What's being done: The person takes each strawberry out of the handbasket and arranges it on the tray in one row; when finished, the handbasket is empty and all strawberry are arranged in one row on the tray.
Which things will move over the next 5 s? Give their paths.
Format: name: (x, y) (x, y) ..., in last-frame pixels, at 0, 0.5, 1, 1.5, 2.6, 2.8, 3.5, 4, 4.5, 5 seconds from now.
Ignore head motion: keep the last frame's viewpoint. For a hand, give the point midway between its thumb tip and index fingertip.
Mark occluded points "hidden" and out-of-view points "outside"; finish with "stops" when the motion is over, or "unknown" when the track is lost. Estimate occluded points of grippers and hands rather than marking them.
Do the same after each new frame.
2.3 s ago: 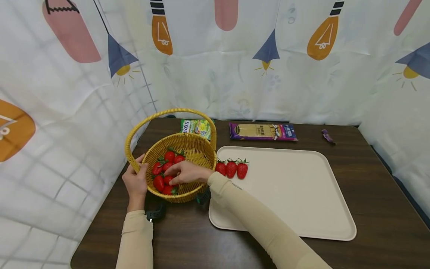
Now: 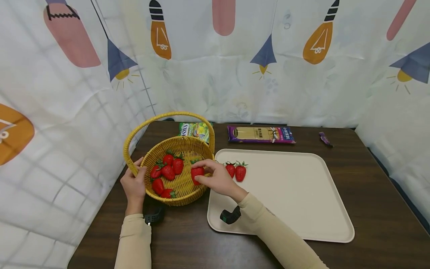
red strawberry: (198, 174) (221, 167) (238, 159) (252, 160) (253, 173) stops
right hand: (186, 174) (210, 164) (228, 157) (243, 157) (246, 170) (245, 169) (244, 169) (251, 159) (230, 157) (192, 163)

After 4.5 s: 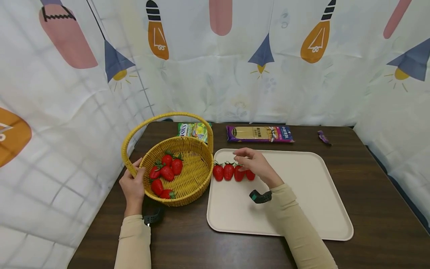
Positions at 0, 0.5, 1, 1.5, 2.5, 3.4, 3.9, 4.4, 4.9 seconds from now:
red strawberry: (166, 194) (166, 194) (166, 194) (166, 194) (168, 193) (171, 173) (188, 167) (206, 164) (227, 162)
right hand: (229, 156) (191, 163) (169, 166) (160, 186) (158, 199) (161, 175) (178, 163) (199, 161) (219, 158)

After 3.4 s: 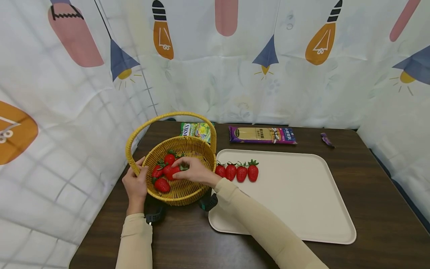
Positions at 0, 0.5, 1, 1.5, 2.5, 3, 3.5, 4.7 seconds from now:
red strawberry: (173, 173) (190, 166) (209, 164) (230, 163) (270, 157) (273, 161) (269, 170) (264, 173)
right hand: (164, 174) (181, 163) (202, 161) (222, 158) (265, 150) (268, 156) (263, 166) (259, 171)

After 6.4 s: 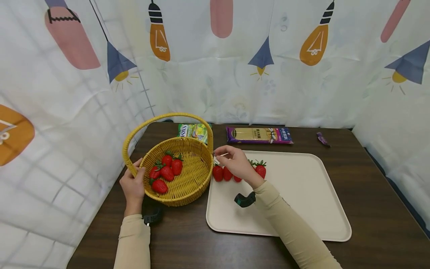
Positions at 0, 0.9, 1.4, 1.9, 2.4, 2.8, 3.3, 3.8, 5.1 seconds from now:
red strawberry: (159, 187) (159, 187) (159, 187) (158, 190) (160, 192) (161, 193) (165, 193) (179, 179) (230, 172)
right hand: (209, 156) (158, 175) (153, 174) (150, 189) (151, 194) (152, 197) (155, 200) (169, 184) (218, 171)

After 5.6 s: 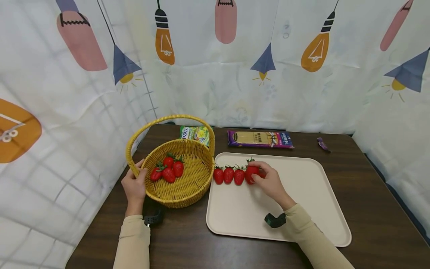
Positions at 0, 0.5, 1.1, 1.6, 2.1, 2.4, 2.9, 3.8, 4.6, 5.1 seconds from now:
red strawberry: (253, 173) (270, 165) (280, 171) (279, 173) (279, 174) (278, 175) (275, 175) (272, 176) stops
right hand: (245, 170) (262, 164) (272, 167) (272, 170) (274, 170) (274, 170) (271, 172) (269, 173) (275, 168) (265, 157)

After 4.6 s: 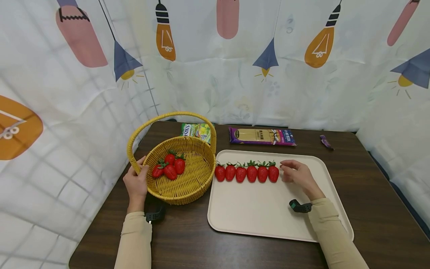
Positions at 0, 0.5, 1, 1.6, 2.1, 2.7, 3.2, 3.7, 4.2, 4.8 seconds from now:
red strawberry: (179, 166) (179, 166) (179, 166) (179, 166) (179, 166) (178, 172) (178, 183) (177, 183) (177, 175) (204, 170)
right hand: (277, 166) (267, 155) (212, 156) (169, 170) (167, 164) (166, 174) (166, 185) (167, 190) (163, 176) (192, 169)

